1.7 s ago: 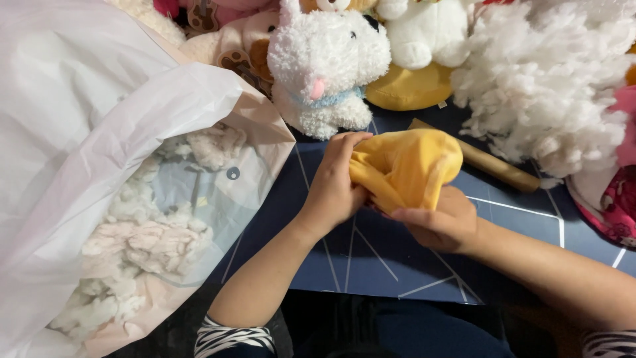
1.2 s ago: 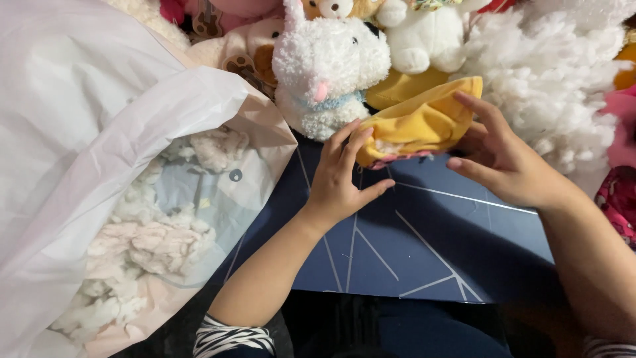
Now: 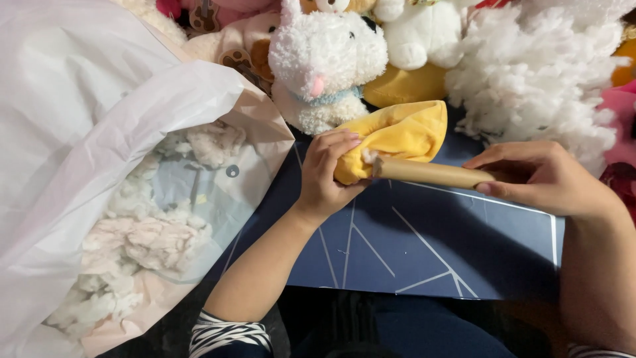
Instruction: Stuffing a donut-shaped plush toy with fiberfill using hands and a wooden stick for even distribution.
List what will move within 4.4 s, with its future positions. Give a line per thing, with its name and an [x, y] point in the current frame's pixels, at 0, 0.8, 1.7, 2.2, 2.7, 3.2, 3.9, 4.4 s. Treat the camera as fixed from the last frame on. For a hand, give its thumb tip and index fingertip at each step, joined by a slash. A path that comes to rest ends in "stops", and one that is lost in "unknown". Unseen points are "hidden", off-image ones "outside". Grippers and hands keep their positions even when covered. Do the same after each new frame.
yellow donut-shaped plush toy: [393, 137] [396, 148] [385, 154] [387, 154] [384, 155] [377, 152] [389, 162] [385, 158]
wooden stick: [449, 176] [452, 180] [418, 189] [404, 192] [402, 199] [404, 203] [412, 222] [405, 213]
left hand: [380, 175]/[357, 142] [393, 195]/[375, 155] [433, 226]/[432, 211] [367, 191]/[340, 208] [358, 194]/[350, 208] [372, 201]/[362, 212] [378, 214]/[365, 225] [389, 216]/[385, 222]
right hand: [482, 193]/[465, 171] [474, 200]/[459, 175] [405, 209]/[406, 197] [421, 195]/[420, 188] [415, 210]/[403, 194] [404, 216]/[395, 195] [422, 235]/[413, 210] [397, 221]/[397, 200]

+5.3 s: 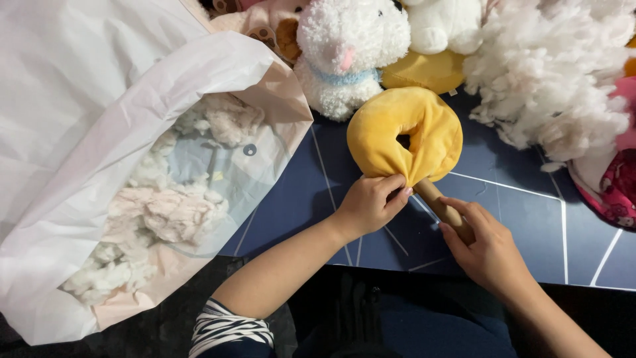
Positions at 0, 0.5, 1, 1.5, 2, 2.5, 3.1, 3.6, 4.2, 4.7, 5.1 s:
yellow donut-shaped plush toy: [405, 137] [398, 136] [413, 145] [413, 146] [413, 150] [409, 146] [410, 145] [399, 135] [411, 153] [410, 145] [405, 138]
wooden stick: [438, 206] [426, 195] [463, 211] [461, 208] [450, 205] [433, 199] [434, 202] [423, 190] [452, 211] [442, 201] [427, 189]
left hand: [409, 189]/[398, 197] [415, 200]/[408, 209] [355, 148]/[354, 136] [382, 167]/[375, 124] [384, 165]/[373, 122] [382, 166]/[348, 115] [379, 172]/[359, 179] [384, 178]/[371, 186] [365, 159]/[350, 139] [385, 172]/[363, 130] [386, 173]/[370, 143]
right hand: [445, 228]/[443, 201] [417, 206]/[423, 185] [471, 231]/[469, 208] [478, 213]/[462, 199] [451, 216]/[448, 193] [427, 204]/[430, 187] [444, 213]/[436, 193] [424, 195]/[421, 178] [447, 220]/[446, 199] [440, 210]/[441, 191] [418, 193]/[421, 175]

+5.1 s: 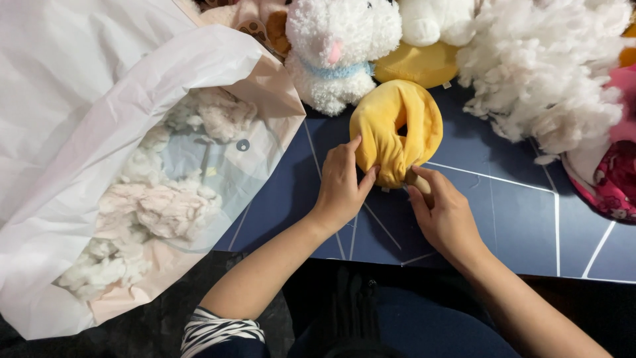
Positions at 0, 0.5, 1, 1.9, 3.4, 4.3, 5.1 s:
yellow donut-shaped plush toy: [396, 132] [392, 134] [383, 140] [380, 133] [380, 144] [389, 144] [395, 139]
wooden stick: [419, 183] [425, 182] [414, 194] [419, 194] [434, 197] [508, 159] [505, 145]
left hand: [378, 168]/[362, 137] [350, 147]/[339, 118] [330, 136]/[336, 107] [349, 141]/[330, 104] [332, 133]/[336, 117] [362, 135]/[361, 106] [391, 163]/[392, 142]
right hand: [410, 188]/[413, 169] [426, 187]/[424, 168] [413, 202]/[408, 181] [423, 206]/[420, 181] [436, 211]/[434, 191] [528, 184]/[537, 170] [427, 179]/[424, 173]

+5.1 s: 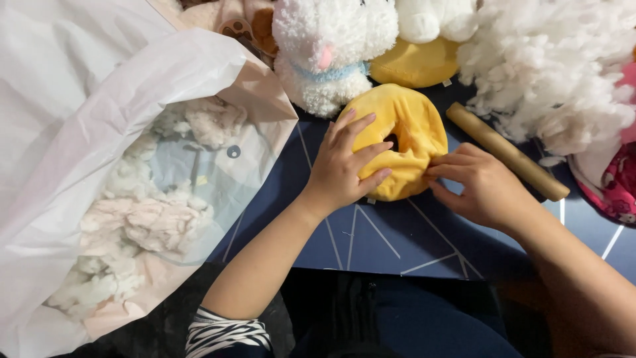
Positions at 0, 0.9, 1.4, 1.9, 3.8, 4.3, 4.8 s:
large pile of white fiberfill: [547, 72] [547, 72] [547, 72] [554, 59] [552, 70] stops
left hand: [390, 168]/[390, 146] [372, 147]/[366, 149] [373, 147]/[366, 144] [361, 140]/[353, 131] [362, 144]/[355, 134] stops
right hand: [428, 184]/[424, 177] [401, 190]/[413, 170] [421, 181]/[415, 173] [512, 120]/[528, 97] outside/[607, 26] unknown

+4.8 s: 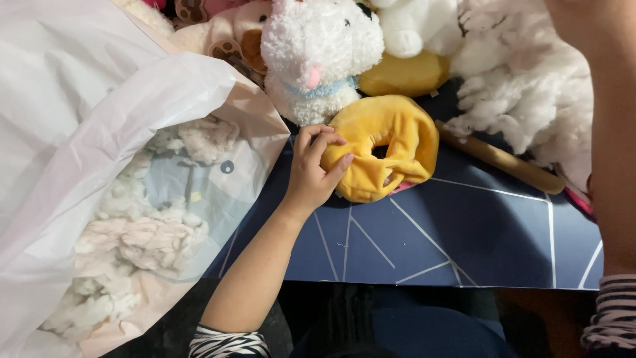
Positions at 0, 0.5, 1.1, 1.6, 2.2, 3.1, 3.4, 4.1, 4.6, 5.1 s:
yellow donut-shaped plush toy: [381, 148] [380, 146] [385, 147] [380, 144] [388, 144] [391, 143] [389, 139] [390, 139] [389, 143] [391, 138]
small tuft of white fiberfill: hidden hidden [400, 188] [399, 187] [401, 189] [406, 190] [412, 183] [393, 179] [393, 181] [398, 168]
left hand: [353, 155]/[342, 146] [353, 154]/[341, 142] [381, 192]/[374, 179] [380, 183]/[375, 177] [400, 198]/[392, 193] [407, 201]/[398, 196] [388, 178]/[379, 175] [384, 178]/[376, 174] [387, 184]/[380, 180] [382, 175]/[376, 173]
right hand: [555, 26]/[560, 4] [576, 37]/[617, 13] [402, 189]/[397, 176] [393, 197]/[378, 175] [402, 175]/[403, 170] [400, 160]/[405, 154] [408, 179]/[410, 155] [397, 179]/[394, 180] [391, 180]/[404, 185] [401, 172]/[399, 157]

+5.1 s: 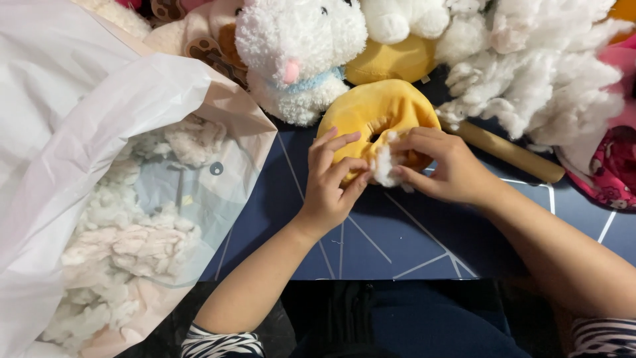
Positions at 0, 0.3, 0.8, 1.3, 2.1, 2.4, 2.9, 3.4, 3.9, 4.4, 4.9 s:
yellow donut-shaped plush toy: [379, 133] [378, 134] [377, 135] [378, 134] [380, 144] [384, 148] [388, 146] [384, 139] [378, 137] [378, 144] [377, 145]
wooden stick: [500, 148] [500, 148] [500, 148] [500, 148] [500, 148] [500, 148] [500, 148] [500, 148] [500, 148] [502, 152] [492, 217]
small tuft of white fiberfill: [388, 164] [384, 161] [377, 162] [383, 165] [377, 173] [382, 180] [402, 186] [391, 181] hidden hidden hidden
left hand: [371, 172]/[365, 171] [367, 169]/[359, 167] [368, 172]/[361, 170] [369, 174]/[362, 171] [379, 184]/[371, 182] [382, 191]/[375, 186] [393, 201]/[386, 196] [374, 178]/[368, 175] [385, 186]/[376, 183] [360, 180]/[343, 185] [384, 214]/[362, 231]
right hand: [391, 168]/[388, 152] [399, 180]/[395, 152] [388, 181]/[377, 177] [397, 176]/[409, 145] [380, 178]/[379, 181] [380, 196]/[378, 200] [378, 179]/[396, 156] [399, 182]/[404, 167] [378, 206]/[402, 187] [505, 183]/[520, 148] [520, 236]/[510, 210]

